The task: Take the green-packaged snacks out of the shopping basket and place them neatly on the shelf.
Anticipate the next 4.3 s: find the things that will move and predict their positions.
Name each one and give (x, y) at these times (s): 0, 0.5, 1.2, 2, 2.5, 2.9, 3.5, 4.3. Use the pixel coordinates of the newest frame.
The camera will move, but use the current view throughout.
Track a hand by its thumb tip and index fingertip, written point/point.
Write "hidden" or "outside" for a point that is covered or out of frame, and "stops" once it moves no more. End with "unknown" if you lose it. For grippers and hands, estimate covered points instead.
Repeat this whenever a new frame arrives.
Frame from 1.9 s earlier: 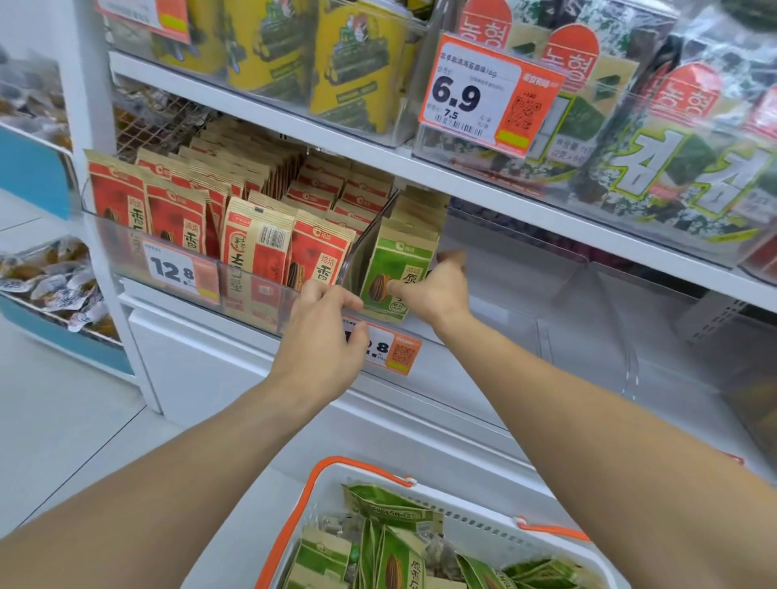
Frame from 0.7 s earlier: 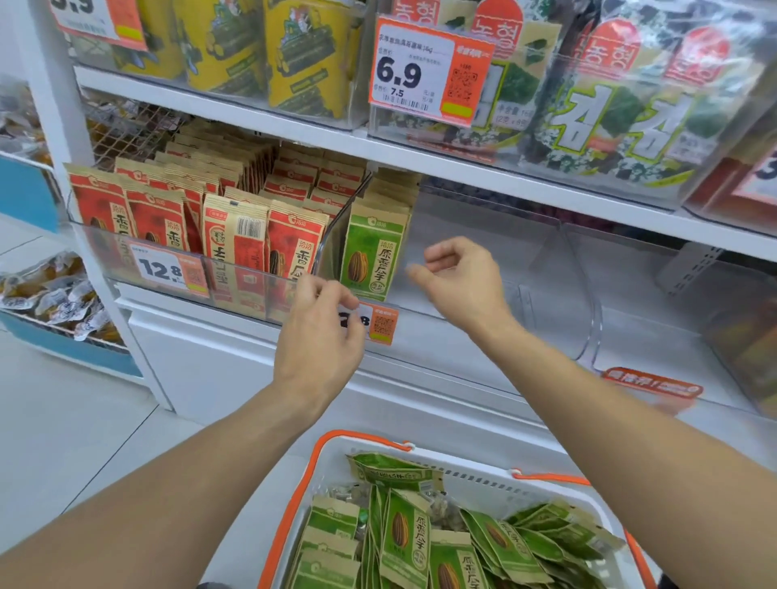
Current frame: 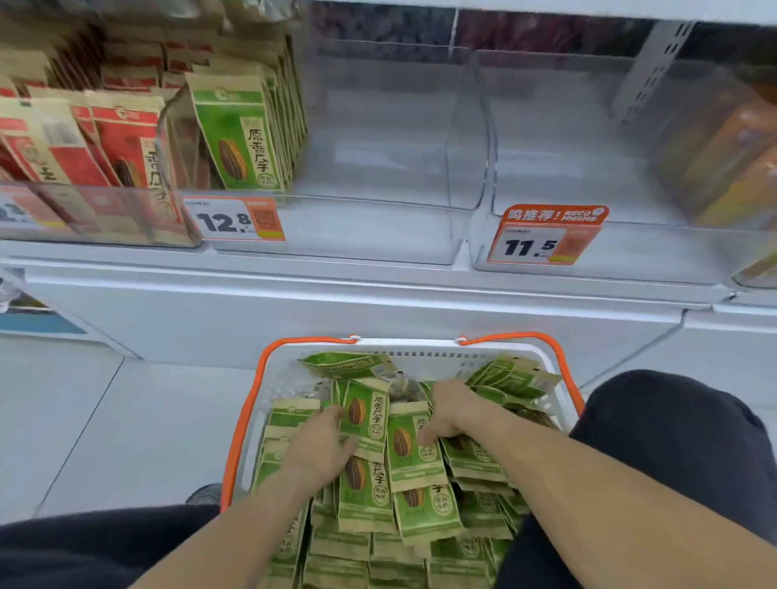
bunch of green sunflower seed packets: (365, 415) (365, 420) (384, 364) (318, 301) (306, 289) (241, 195) (216, 123) (222, 148)
left hand: (360, 435)/(346, 409) (358, 442)/(343, 438) (360, 417)/(374, 362) (330, 296)/(316, 253) (306, 260)/(316, 238) (225, 188)/(232, 145) (231, 214)/(178, 157) (207, 205)/(167, 158)
right hand: (416, 442)/(439, 419) (418, 415)/(436, 410) (361, 392)/(372, 373) (345, 326)/(360, 291) (334, 325)/(340, 247) (253, 230)/(258, 151) (219, 133)/(235, 87) (235, 130)/(255, 79)

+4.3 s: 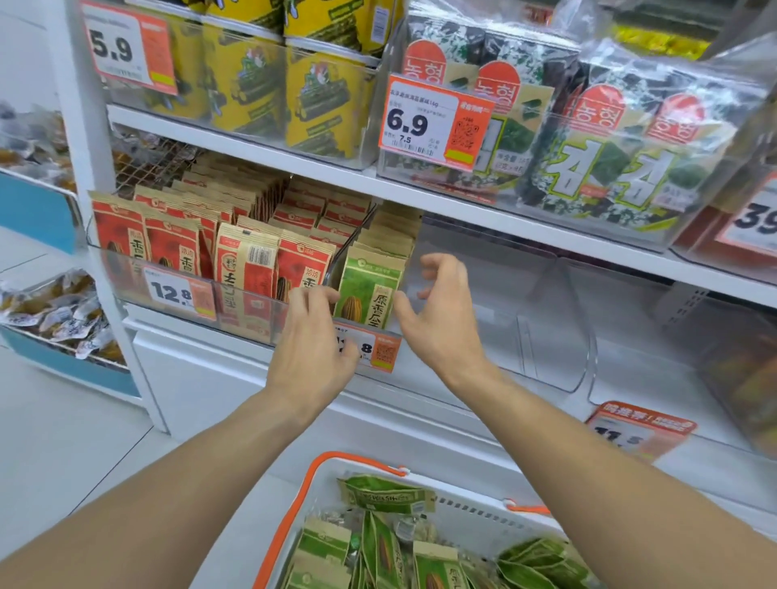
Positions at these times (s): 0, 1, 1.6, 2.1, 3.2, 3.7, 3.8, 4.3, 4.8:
bunch of green sunflower seed packets: hidden outside outside outside (433, 455) (403, 480) (408, 468) (405, 277) (372, 292)
left hand: (350, 336)/(336, 295) outside/(384, 557) (381, 586)/(378, 564) outside/(343, 581) (389, 401)/(393, 415) (403, 392)/(413, 414) (410, 362)/(422, 397) (365, 321)/(368, 262) (339, 316)/(353, 257)
right hand: (396, 289)/(422, 259) outside/(447, 571) outside/(423, 554) outside (470, 473)/(466, 437) (411, 496)/(425, 434) (415, 481)/(431, 427) (400, 298)/(445, 257) (373, 304)/(394, 283)

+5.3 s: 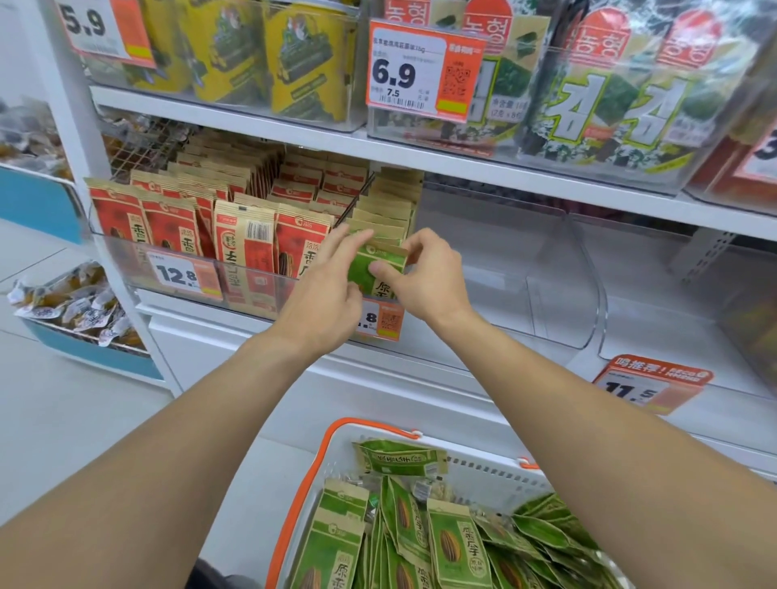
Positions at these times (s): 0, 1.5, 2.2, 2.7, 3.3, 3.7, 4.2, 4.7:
bunch of green sunflower seed packets: hidden (412, 515) (466, 512) (506, 465) (523, 392) (493, 381) (507, 393) (503, 344)
left hand: (348, 284)/(371, 226) (423, 545)/(414, 521) (457, 520)/(442, 506) (494, 479)/(509, 463) (548, 377)/(545, 360) (522, 323)/(516, 321) (546, 351)/(530, 350) (536, 302)/(523, 291)
right hand: (369, 264)/(401, 255) (510, 559)/(507, 567) (532, 525)/(541, 558) (507, 529)/(516, 526) (549, 430)/(551, 379) (506, 431)/(518, 362) (497, 444)/(504, 362) (487, 382)/(511, 323)

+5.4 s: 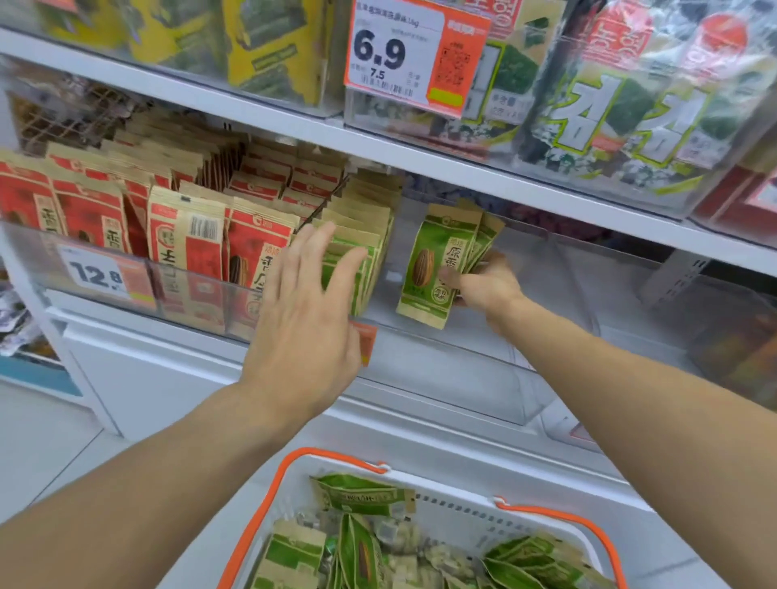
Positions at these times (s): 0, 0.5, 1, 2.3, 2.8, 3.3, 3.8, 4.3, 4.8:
bunch of green sunflower seed packets: (442, 262) (415, 257) (415, 249) (419, 237) (416, 236) (414, 236) (406, 280) stops
left hand: (334, 328)/(356, 259) (329, 320)/(364, 254) (330, 322)/(363, 254) (336, 321)/(361, 253) (336, 321)/(361, 254) (337, 319)/(361, 254) (353, 311)/(364, 262) (393, 588)/(384, 563) outside/(366, 567)
right hand: (433, 274)/(452, 262) (402, 255)/(428, 264) (411, 244)/(439, 250) (404, 256)/(435, 240) (414, 255)/(443, 244) (416, 249)/(442, 238) (462, 272)/(460, 264) outside/(503, 580) outside

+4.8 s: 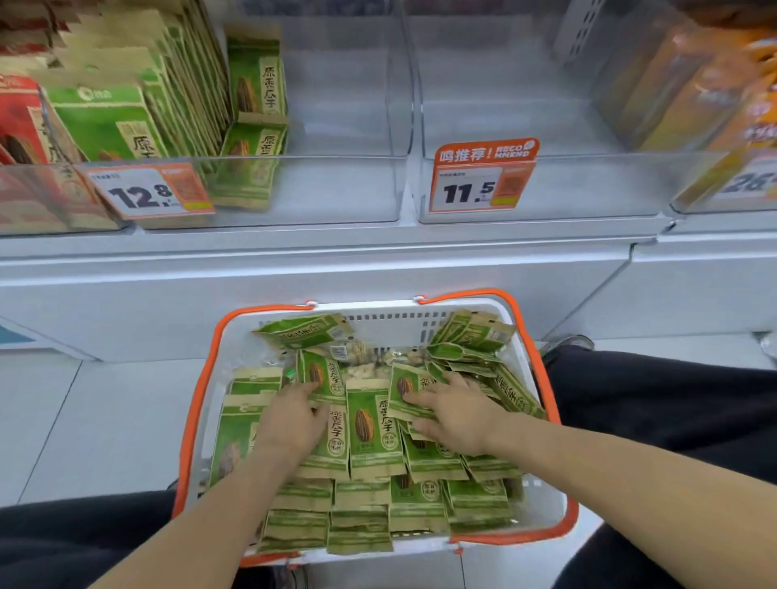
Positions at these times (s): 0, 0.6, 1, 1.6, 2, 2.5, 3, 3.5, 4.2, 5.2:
bunch of green sunflower seed packets: (255, 119) (255, 119) (255, 119) (255, 119) (255, 119) (255, 119) (255, 119) (255, 119) hidden outside
bunch of green sunflower seed packets: (321, 374) (327, 385) (336, 394) (354, 403) (355, 420) (339, 312) (278, 205) (245, 98) (251, 140) (247, 78)
left hand: (329, 401)/(317, 380) (301, 395)/(298, 373) (319, 435)/(318, 407) (321, 368)/(347, 392) (361, 405)/(341, 411) (342, 285)/(336, 275) (229, 141)/(237, 136) (150, 182)/(111, 117) (166, 167)/(119, 106) (168, 162)/(130, 107)
right hand: (415, 422)/(406, 396) (374, 370)/(377, 385) (342, 400)/(351, 415) (361, 446)/(351, 384) (384, 446)/(355, 447) (350, 316)/(362, 264) (292, 216)/(307, 166) (256, 92)/(254, 97) (252, 144)/(248, 135) (240, 84)/(268, 56)

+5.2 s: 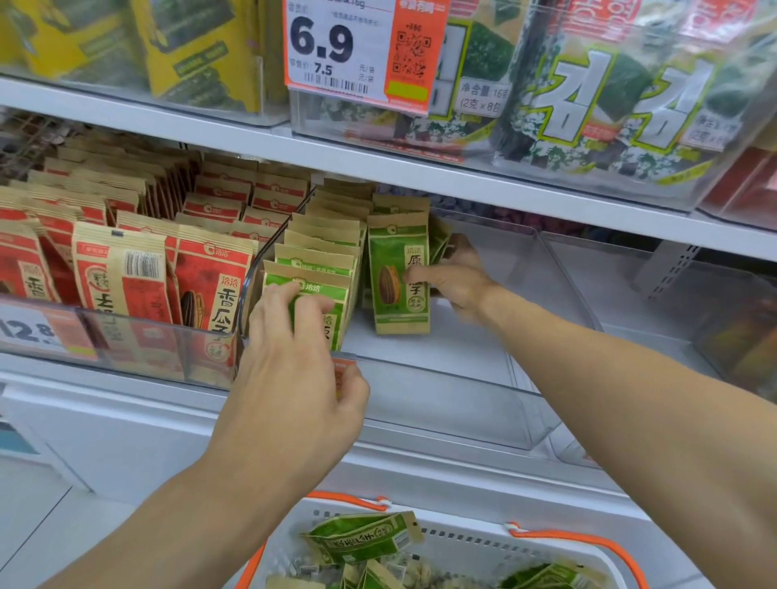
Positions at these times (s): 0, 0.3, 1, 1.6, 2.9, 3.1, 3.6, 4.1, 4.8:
bunch of green sunflower seed packets: (399, 273) (395, 270) (395, 254) (394, 263) stops
left hand: (348, 366)/(333, 309) (354, 365)/(337, 312) (358, 363)/(341, 309) (360, 360)/(341, 309) (329, 356)/(322, 314) (323, 353)/(325, 315) (436, 485)/(436, 474) outside outside
right hand: (396, 279)/(417, 257) (370, 295)/(397, 254) (385, 282)/(426, 235) (385, 254)/(410, 255) (397, 265)/(433, 244) (401, 260)/(435, 242) (519, 429)/(519, 399) outside/(591, 562) outside

